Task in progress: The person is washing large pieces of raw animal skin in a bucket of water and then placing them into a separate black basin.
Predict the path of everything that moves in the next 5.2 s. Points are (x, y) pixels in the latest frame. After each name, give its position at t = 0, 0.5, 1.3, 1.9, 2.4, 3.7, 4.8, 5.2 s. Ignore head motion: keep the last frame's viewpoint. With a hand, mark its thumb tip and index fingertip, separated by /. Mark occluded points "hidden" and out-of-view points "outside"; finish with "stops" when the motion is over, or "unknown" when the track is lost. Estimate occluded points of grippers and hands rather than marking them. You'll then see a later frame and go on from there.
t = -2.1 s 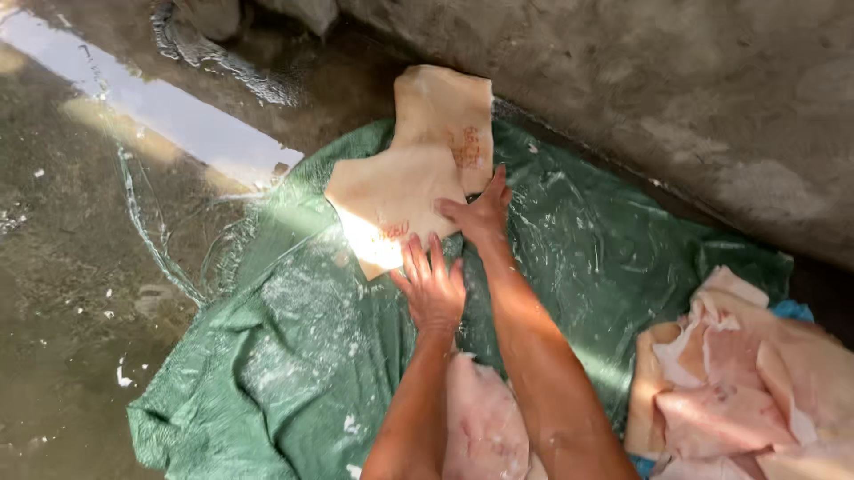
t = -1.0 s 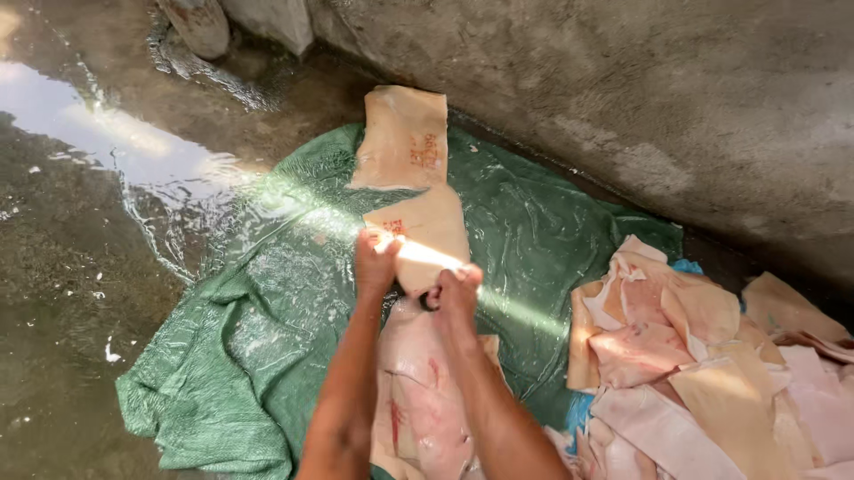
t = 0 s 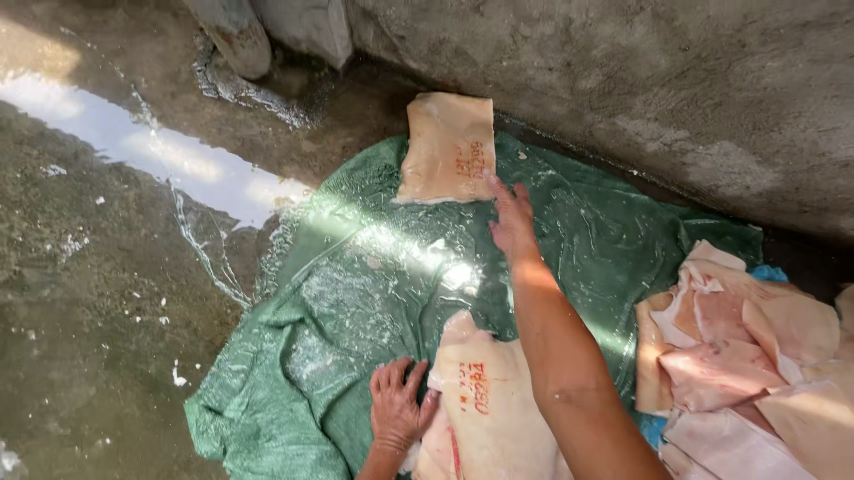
tan skin piece with red stamp: (450, 149) (479, 184) (506, 417) (488, 435) (460, 473) hidden hidden hidden
stack of pink skin pieces: (474, 420) (474, 420) (508, 450) (500, 474) outside hidden hidden hidden
left hand: (437, 390)/(423, 362) (442, 397)/(429, 366) (467, 409)/(441, 386) (472, 462)/(456, 404) outside/(421, 456) unknown
right hand: (493, 182)/(514, 187) (508, 198)/(505, 188) (565, 412)/(559, 399) (551, 449)/(538, 421) outside/(519, 454) unknown

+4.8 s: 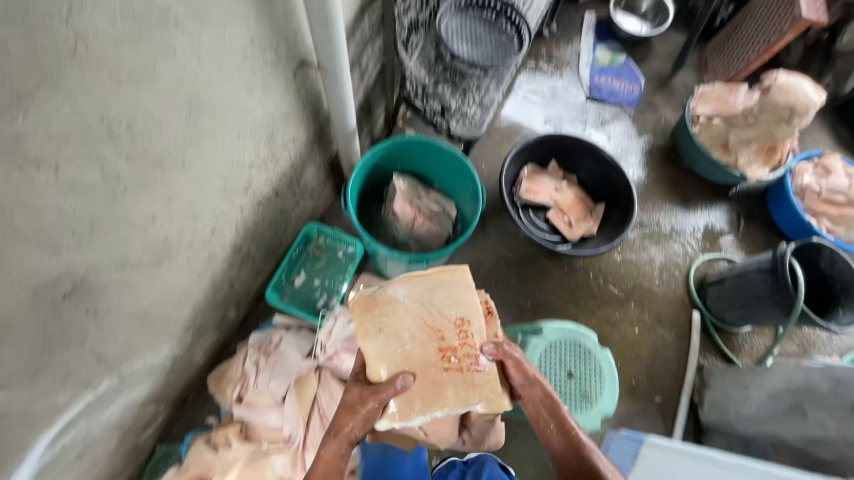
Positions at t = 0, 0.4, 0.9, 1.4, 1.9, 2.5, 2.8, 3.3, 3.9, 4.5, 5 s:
tan skin piece with red stamp: (427, 344) (422, 210) (400, 186) (407, 215) stops
stack of pink skin pieces: (438, 367) (431, 225) (412, 197) (408, 215) stops
bunch of folded tan and pink skins: (254, 456) (254, 456) (254, 456) (254, 456) (254, 456) (254, 456) (254, 456) (254, 456) (234, 466) (231, 472) (222, 472)
left hand: (410, 377)/(387, 337) (418, 200)/(393, 180) (407, 181)/(365, 172) (422, 201)/(378, 185) (339, 321)/(280, 336) outside outside outside (247, 476)/outside outside outside
right hand: (485, 350)/(466, 333) (476, 188)/(457, 186) (441, 159)/(440, 154) (425, 193)/(420, 191) (332, 297)/(321, 293) (281, 453)/(267, 416) outside/(252, 456) (261, 475)/(252, 432) (250, 474)/(245, 447) (254, 478)/(240, 467) (247, 476)/(241, 469)

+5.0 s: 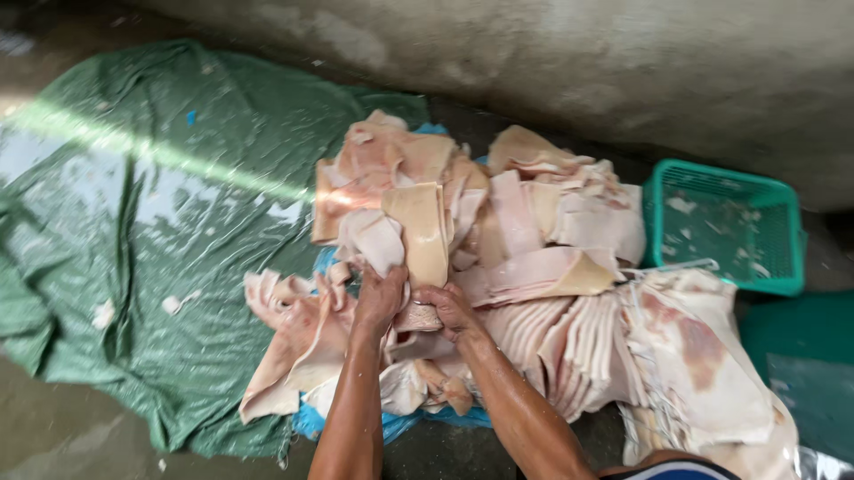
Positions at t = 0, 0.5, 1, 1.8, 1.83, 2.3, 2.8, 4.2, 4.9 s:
bunch of folded tan and pink skins: (400, 243) (717, 292) outside outside stops
bundle of long pink skin strips: (407, 347) (407, 347) (407, 347) (407, 347) (407, 347) (407, 347) (407, 347) (386, 348) (413, 361)
left hand: (404, 266)/(389, 248) outside outside outside outside outside/(626, 431) (441, 403)/(391, 367) (359, 334)/(334, 310) (370, 382)/(380, 360)
right hand: (418, 290)/(416, 272) (773, 406)/(764, 352) outside outside outside outside/(710, 474) (477, 387)/(484, 360) (417, 360)/(414, 357) (476, 353)/(497, 359)

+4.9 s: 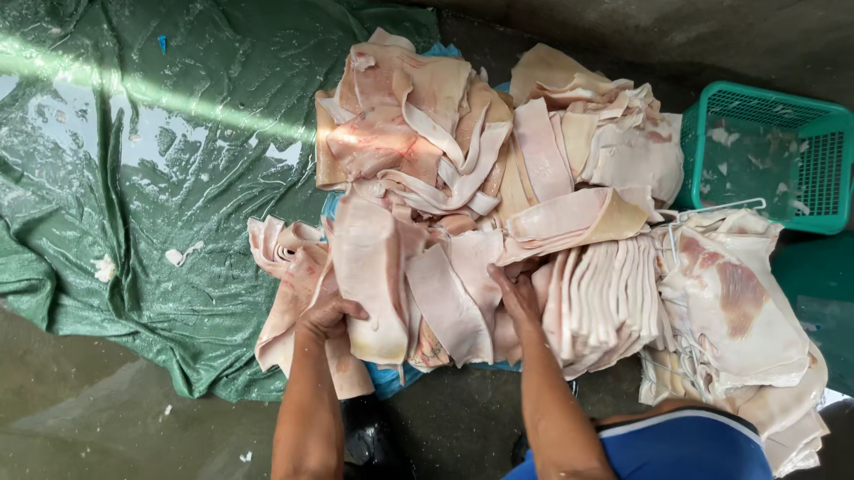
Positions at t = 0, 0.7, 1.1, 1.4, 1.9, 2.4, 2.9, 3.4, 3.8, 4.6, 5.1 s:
bundle of long pink skin strips: (416, 287) (429, 282) (416, 283) (410, 292) (589, 403) hidden hidden outside outside outside outside
left hand: (367, 313)/(377, 288) (390, 294)/(394, 291) (369, 298)/(378, 299) (363, 304)/(364, 294) (398, 372)/(369, 306) outside outside outside outside outside outside
right hand: (490, 274)/(512, 280) (480, 282)/(479, 281) (464, 271)/(454, 273) (451, 289)/(431, 289) (507, 345)/(465, 333) outside outside outside outside outside outside

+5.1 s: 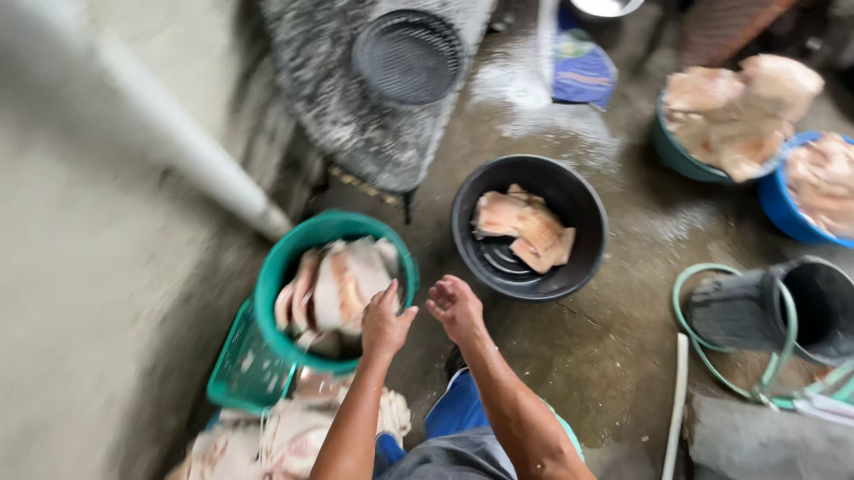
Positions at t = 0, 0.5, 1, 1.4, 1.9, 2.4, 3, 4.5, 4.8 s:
left hand: (413, 309)/(393, 281) (476, 294)/(459, 268) (452, 304)/(430, 283) (440, 302)/(416, 287) (419, 315)/(394, 308) (418, 320)/(399, 309) (413, 320)/(392, 308) (418, 334)/(403, 318) (417, 332)/(402, 316)
right hand: (452, 283)/(446, 278) (478, 277)/(475, 270) (460, 295)/(457, 290) (449, 325)/(447, 325) (433, 316)/(428, 314) (438, 321)/(430, 312) (440, 324)/(430, 312) (446, 316)/(436, 293) (446, 316)/(434, 292)

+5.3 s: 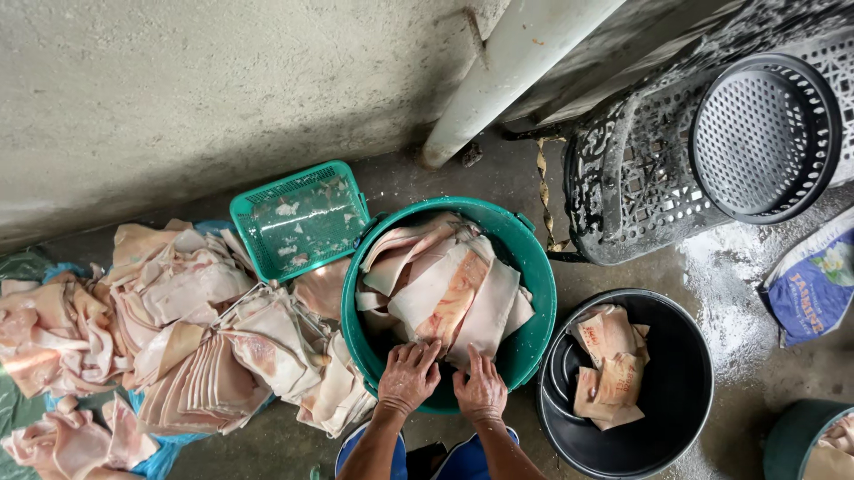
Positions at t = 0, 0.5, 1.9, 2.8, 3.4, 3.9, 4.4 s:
green plastic bucket: (448, 304) (448, 304) (437, 287) (442, 281) (438, 282) (439, 271) (438, 316)
left hand: (435, 364)/(437, 340) (434, 362)/(434, 337) (421, 324)/(414, 310) (430, 316)/(423, 283) (404, 239)/(380, 201) (363, 220)/(362, 188) (401, 237)/(411, 216)
right hand: (462, 371)/(472, 344) (462, 369)/(470, 342) (445, 333)/(450, 322) (485, 283)/(489, 262) (458, 192)/(475, 186) (461, 190)/(477, 195) (508, 256)/(520, 263)

